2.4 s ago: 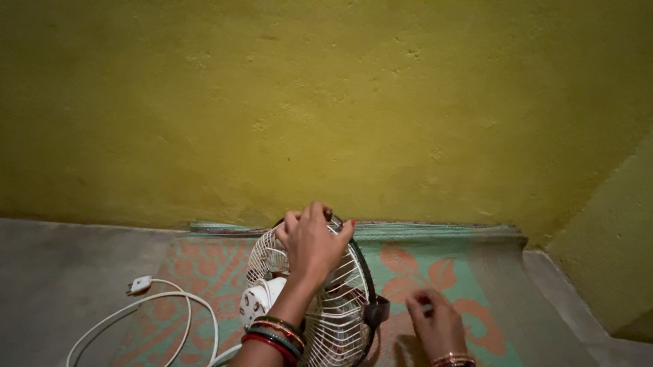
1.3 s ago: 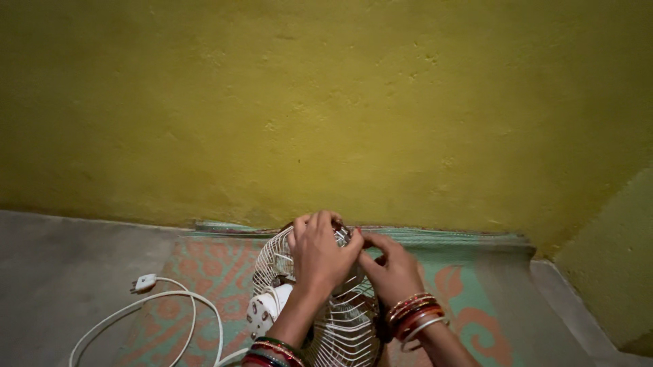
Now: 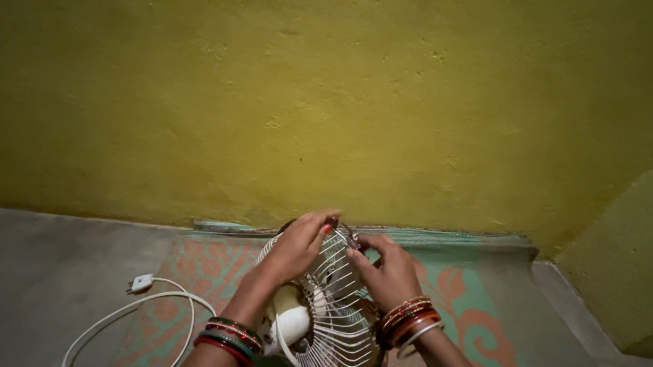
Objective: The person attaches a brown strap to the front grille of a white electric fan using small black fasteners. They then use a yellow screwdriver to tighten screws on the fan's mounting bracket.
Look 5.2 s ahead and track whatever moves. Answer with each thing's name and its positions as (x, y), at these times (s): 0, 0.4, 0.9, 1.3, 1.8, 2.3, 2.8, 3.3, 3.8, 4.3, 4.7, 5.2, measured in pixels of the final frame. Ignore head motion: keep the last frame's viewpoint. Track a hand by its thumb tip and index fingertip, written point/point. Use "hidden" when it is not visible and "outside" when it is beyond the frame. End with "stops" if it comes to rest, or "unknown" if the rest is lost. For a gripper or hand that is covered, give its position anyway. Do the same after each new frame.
white electric fan: (316, 301) (318, 298) (319, 299) (318, 300) (319, 300) (317, 298) (316, 298) (319, 299) (314, 300) (313, 318) (308, 317) (298, 314)
yellow screwdriver: hidden hidden hidden hidden hidden (431, 336) (431, 336) (431, 336) (431, 336) (431, 336) outside (430, 344)
left hand: (328, 227)/(338, 210) (331, 227)/(340, 220) (332, 228)/(339, 222) (333, 232)/(344, 223) (352, 252)/(338, 210) (367, 276)/(327, 216) (362, 261)/(314, 211) (367, 266)/(318, 218) (360, 263)/(326, 219) (345, 258)/(323, 233) (340, 253)/(320, 232) (322, 242)/(302, 220)
right hand: (351, 249)/(356, 240) (348, 252)/(352, 245) (348, 250)/(354, 244) (345, 251)/(352, 247) (356, 251)/(353, 243) (351, 247)/(345, 241) (351, 248)/(341, 225) (348, 243)/(333, 224) (347, 249)/(334, 233) (386, 259)/(377, 238) outside (430, 326)/(421, 342)

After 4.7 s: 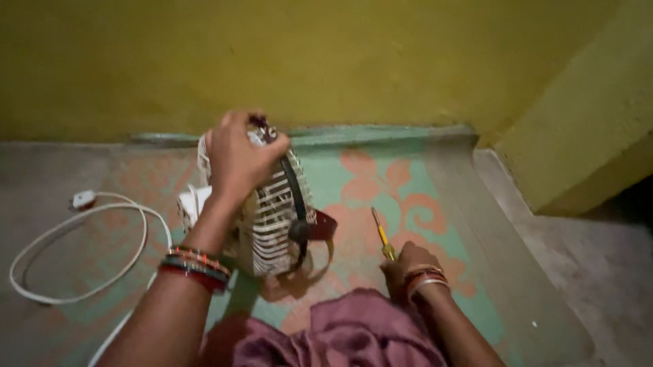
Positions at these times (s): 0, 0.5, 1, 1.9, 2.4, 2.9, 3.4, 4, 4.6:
white electric fan: (257, 204) (247, 203) (248, 193) (246, 197) (249, 199) (249, 205) stops
yellow screwdriver: (386, 243) (365, 196) (287, 101) (217, 63) (210, 62) (164, 94) (195, 94) (223, 124) (208, 122)
left hand: (283, 137)/(260, 119) (263, 128)/(239, 108) (250, 113)/(230, 96) (248, 122)/(233, 103) (254, 122)/(234, 101) (266, 129)/(243, 109) (277, 128)/(251, 111) (277, 133)/(251, 109) (279, 136)/(250, 108)
right hand: (387, 266)/(407, 265) (376, 201)/(369, 217) (312, 138)/(313, 138) (290, 123)/(299, 114) (291, 124)/(298, 115) (285, 141)/(290, 129) (306, 125)/(316, 135) (302, 132)/(315, 150) (298, 138)/(309, 156)

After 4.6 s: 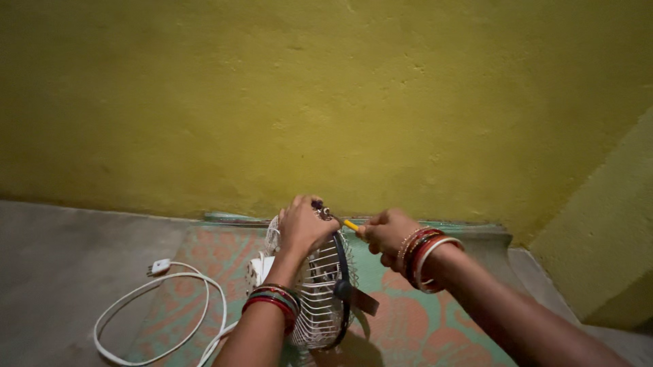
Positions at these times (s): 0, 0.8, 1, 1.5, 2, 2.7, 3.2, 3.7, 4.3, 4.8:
left hand: (339, 224)/(316, 201) (347, 220)/(320, 202) (347, 215)/(315, 202) (342, 220)/(320, 202) (342, 220)/(322, 202) (344, 226)/(317, 199) (354, 226)/(321, 206) (346, 225)/(326, 204) (346, 229)/(326, 204) (351, 225)/(333, 206)
right hand: (360, 228)/(367, 242) (348, 258)/(359, 230) (356, 242)/(359, 227) (356, 244)/(362, 247) (364, 232)/(368, 239) (366, 233)/(370, 235) (355, 254)/(375, 250) (360, 246)/(370, 239) (370, 245)/(375, 236) (371, 234)/(387, 241)

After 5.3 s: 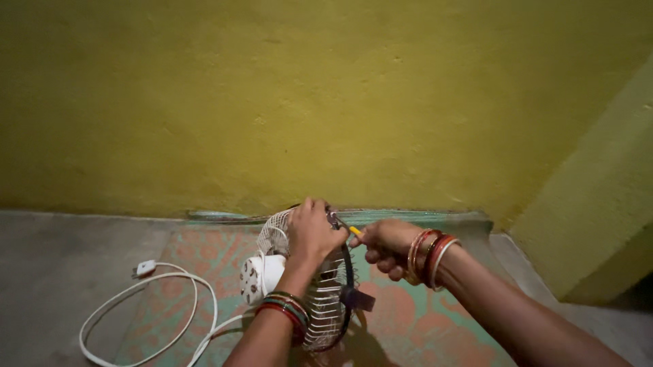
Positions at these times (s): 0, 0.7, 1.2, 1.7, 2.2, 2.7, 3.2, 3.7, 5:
yellow screwdriver: (358, 233) (363, 232) (368, 239) (357, 231) (356, 232) (383, 253) (369, 240) (368, 237) (383, 266)
left hand: (341, 227)/(327, 210) (349, 227)/(332, 209) (348, 231)/(331, 212) (347, 228)/(329, 207) (348, 229)/(330, 210) (354, 237)/(327, 211) (355, 236)/(327, 209) (360, 225)/(328, 212) (350, 233)/(332, 208)
right hand: (362, 236)/(358, 246) (374, 245)/(380, 242) (365, 246)/(368, 251) (368, 243)/(369, 230) (365, 243)/(364, 230) (370, 240)/(365, 249) (370, 237)/(361, 243) (373, 253)/(367, 224) (359, 235)/(359, 241)

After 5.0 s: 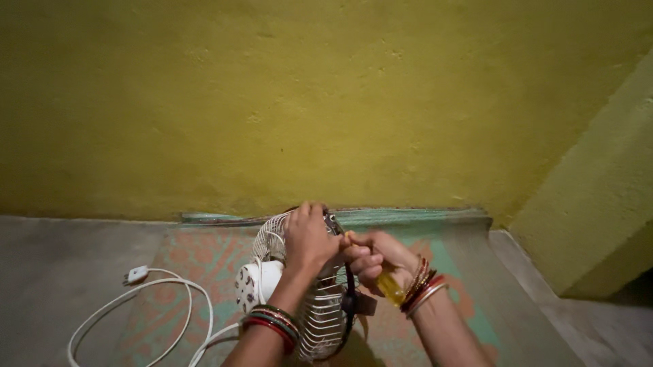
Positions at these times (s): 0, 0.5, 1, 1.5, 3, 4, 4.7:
white electric fan: (306, 285) (304, 291) (303, 289) (301, 288) (271, 304) (216, 318) (221, 321)
yellow screwdriver: (373, 269) (359, 251) (346, 235) (353, 240) (402, 339) stops
left hand: (340, 233)/(321, 208) (346, 231)/(319, 208) (342, 232)/(318, 209) (338, 232)/(316, 207) (253, 258)/(242, 231) (141, 301)/(129, 285) (141, 303)/(128, 288)
right hand: (348, 237)/(348, 242) (352, 290)/(361, 255) (360, 245)/(365, 244) (354, 245)/(368, 251) (316, 296)/(296, 307) (259, 324)/(287, 309) (279, 326)/(307, 323)

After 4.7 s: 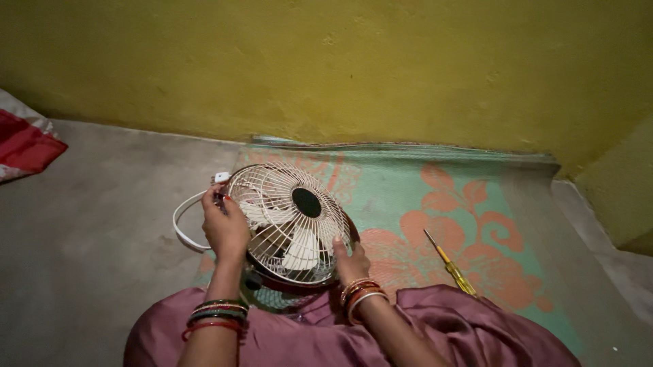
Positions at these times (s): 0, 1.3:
right hand: (336, 238)/(359, 242) (502, 291)/(503, 270)

